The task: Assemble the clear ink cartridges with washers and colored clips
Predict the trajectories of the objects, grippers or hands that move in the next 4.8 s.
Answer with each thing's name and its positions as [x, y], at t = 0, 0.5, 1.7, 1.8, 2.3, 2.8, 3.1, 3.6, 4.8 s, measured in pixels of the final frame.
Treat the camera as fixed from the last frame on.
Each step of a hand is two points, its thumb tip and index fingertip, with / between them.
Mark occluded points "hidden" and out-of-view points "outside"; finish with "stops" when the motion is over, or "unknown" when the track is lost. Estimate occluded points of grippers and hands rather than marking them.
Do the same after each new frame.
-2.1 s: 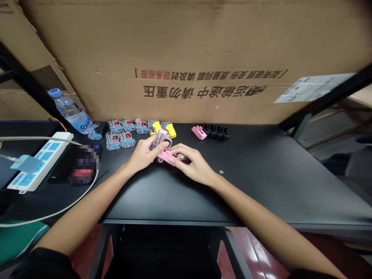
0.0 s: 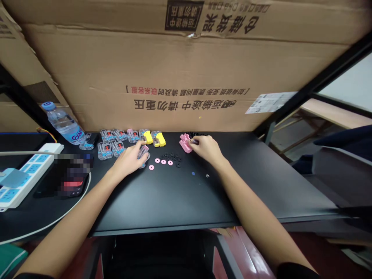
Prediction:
clear cartridge with pink cap: [143, 153] [136, 151] hidden hidden hidden [137, 147] stops
pink plastic clip: [185, 146] [180, 139] stops
small screwdriver with gold end: [194, 141] [187, 143] [169, 164] [167, 171] [175, 155] [171, 161] [171, 161] [174, 160] [177, 151]
clear cartridge with yellow cap: [156, 139] [156, 139] [144, 144] [140, 140] [143, 147] [148, 153] [152, 157] [146, 152] [154, 165]
yellow plastic clip: [161, 139] [161, 139] [150, 142] [147, 138] [151, 147] [155, 155] [162, 158] [161, 160] [166, 175]
left hand: [146, 153]/[145, 145] [142, 153]/[141, 155] [147, 147]/[147, 142] [143, 143]/[142, 139] [151, 150]/[147, 143] [154, 154]/[153, 148] [161, 160]/[160, 157] [161, 164]/[153, 155] [163, 178]/[162, 168]
right hand: [192, 142]/[192, 148] [184, 145]/[181, 136] [160, 164]/[153, 154] [162, 171]/[152, 167] [171, 156]/[163, 153] [161, 162]/[159, 158] [161, 163]/[163, 162] [163, 163]/[164, 160] [172, 154]/[173, 158]

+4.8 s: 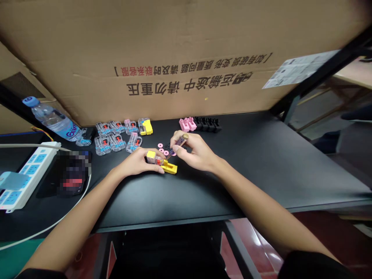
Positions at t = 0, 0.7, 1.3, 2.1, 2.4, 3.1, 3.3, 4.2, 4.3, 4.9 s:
small screwdriver with gold end: [180, 142] [176, 143] [178, 143] [183, 135] [181, 136] [186, 132] [184, 134] [168, 154] [168, 155] [171, 163]
clear cartridge with yellow cap: [155, 157] [154, 156] [152, 156] [149, 150] [152, 151] [149, 148] [149, 148] [145, 139] [145, 140] [150, 147]
yellow plastic clip: [169, 167] [169, 164] [168, 162] [159, 144] [159, 145] [164, 160] [164, 159] [152, 156] [152, 157] [158, 168]
left hand: [165, 172]/[164, 160] [164, 168]/[165, 155] [162, 167]/[164, 154] [155, 153]/[159, 142] [153, 152]/[159, 143] [162, 155]/[158, 151] [161, 156]/[156, 152] [152, 138]/[149, 137] [152, 138]/[148, 143] [158, 152]/[152, 149]
right hand: [173, 146]/[174, 150] [166, 146]/[173, 149] [170, 148]/[170, 151] [173, 137]/[174, 140] [169, 141]/[170, 142] [175, 135]/[177, 139] [174, 136]/[175, 140] [154, 157]/[155, 158] [155, 156]/[155, 157] [162, 160]/[172, 168]

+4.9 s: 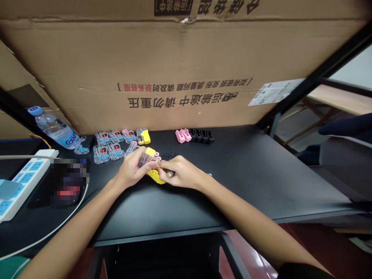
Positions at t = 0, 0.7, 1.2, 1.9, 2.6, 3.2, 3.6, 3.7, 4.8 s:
small screwdriver with gold end: [168, 172] [166, 165] [167, 164] [171, 163] [178, 148] [150, 133] [154, 134] [153, 134] [187, 143]
clear cartridge with yellow cap: [148, 157] [142, 149] [144, 150] [149, 155] [134, 144] [142, 155] [139, 155] [140, 155] [146, 142]
yellow plastic clip: [156, 177] [151, 165] [153, 164] [156, 171] [164, 153] [167, 144] [170, 139] stops
clear cartridge with yellow cap: [140, 136] [140, 136] [140, 136] [140, 136] [140, 136] [140, 136] [150, 135] [150, 135] [176, 138]
yellow plastic clip: [146, 137] [146, 137] [146, 137] [146, 137] [146, 137] [143, 135] hidden hidden [184, 138]
left hand: [156, 161]/[150, 159] [149, 147]/[146, 152] [151, 149]/[144, 153] [157, 157]/[150, 156] [141, 143]/[137, 145] [147, 157]/[148, 150] [144, 151]/[145, 147] [143, 150]/[145, 147] [151, 151]/[151, 140]
right hand: [160, 169]/[169, 177] [152, 168]/[152, 168] [154, 167]/[154, 169] [156, 162]/[160, 171] [168, 147]/[169, 152] [145, 135]/[147, 130] [149, 136]/[155, 134] [147, 138]/[155, 134] [178, 144]/[177, 133]

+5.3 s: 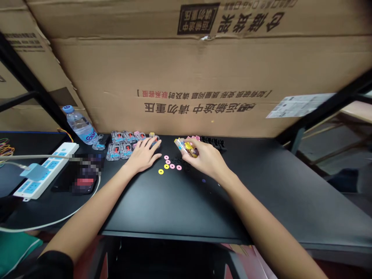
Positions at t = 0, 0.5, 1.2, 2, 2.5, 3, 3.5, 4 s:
small screwdriver with gold end: [194, 152] [188, 168] [198, 146] [190, 157] [188, 162] [191, 157] [186, 163] [186, 163]
clear cartridge with yellow cap: [181, 145] [170, 163] [159, 167] stops
yellow plastic clip: [189, 146] [181, 164] [175, 172] [175, 176] stops
left hand: [160, 153]/[161, 140] [171, 165]/[173, 160] [172, 181]/[161, 170] [172, 184]/[161, 172] [170, 187]/[163, 172] stops
right hand: [184, 152]/[182, 141] [171, 170]/[171, 169] [192, 147]/[187, 154] [185, 157]/[183, 160] [185, 165]/[183, 170] [183, 159]/[180, 161] [180, 167]/[176, 170] [178, 167]/[174, 170]

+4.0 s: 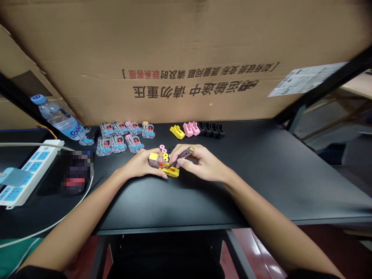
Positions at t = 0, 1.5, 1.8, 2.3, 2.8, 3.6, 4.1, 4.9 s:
small screwdriver with gold end: [184, 154] [178, 155] [177, 158] [179, 162] [181, 160] [176, 161] [180, 159] [182, 133]
clear cartridge with yellow cap: [156, 160] [149, 140] [152, 140] [156, 149] [156, 144] [151, 141] [150, 143] [153, 149]
yellow plastic clip: [171, 171] [162, 154] [159, 159] [165, 169] [165, 168] [161, 158] [162, 161] [174, 138]
left hand: [169, 178]/[160, 164] [158, 141]/[152, 144] [160, 143]/[156, 145] [164, 156]/[157, 152] [163, 148]/[159, 150] [158, 141]/[156, 144] [160, 145]/[155, 146] [161, 149]/[157, 145]
right hand: [175, 160]/[171, 163] [161, 158]/[163, 152] [162, 158]/[162, 158] [165, 159]/[178, 170] [167, 161]/[177, 170] [160, 161]/[160, 161] [163, 155]/[161, 148] [178, 132]/[178, 137]

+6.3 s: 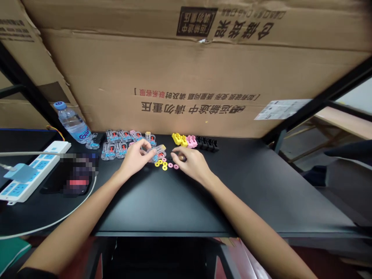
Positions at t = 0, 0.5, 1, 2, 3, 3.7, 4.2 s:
small screwdriver with gold end: [182, 157] [172, 159] [169, 146] [203, 150] [226, 146] [233, 153] [233, 153]
clear cartridge with yellow cap: [158, 153] [162, 148] [161, 141] stops
left hand: [158, 150]/[150, 151] [164, 155]/[155, 160] [156, 158]/[153, 161] [138, 146]/[130, 150] [144, 150]/[140, 156] [167, 183]/[158, 182] [171, 166]/[164, 171]
right hand: [173, 155]/[172, 153] [164, 159]/[163, 148] [165, 147]/[163, 141] [203, 134]/[198, 143] [227, 146]/[228, 142] [175, 163]/[174, 155] [177, 160]/[174, 156]

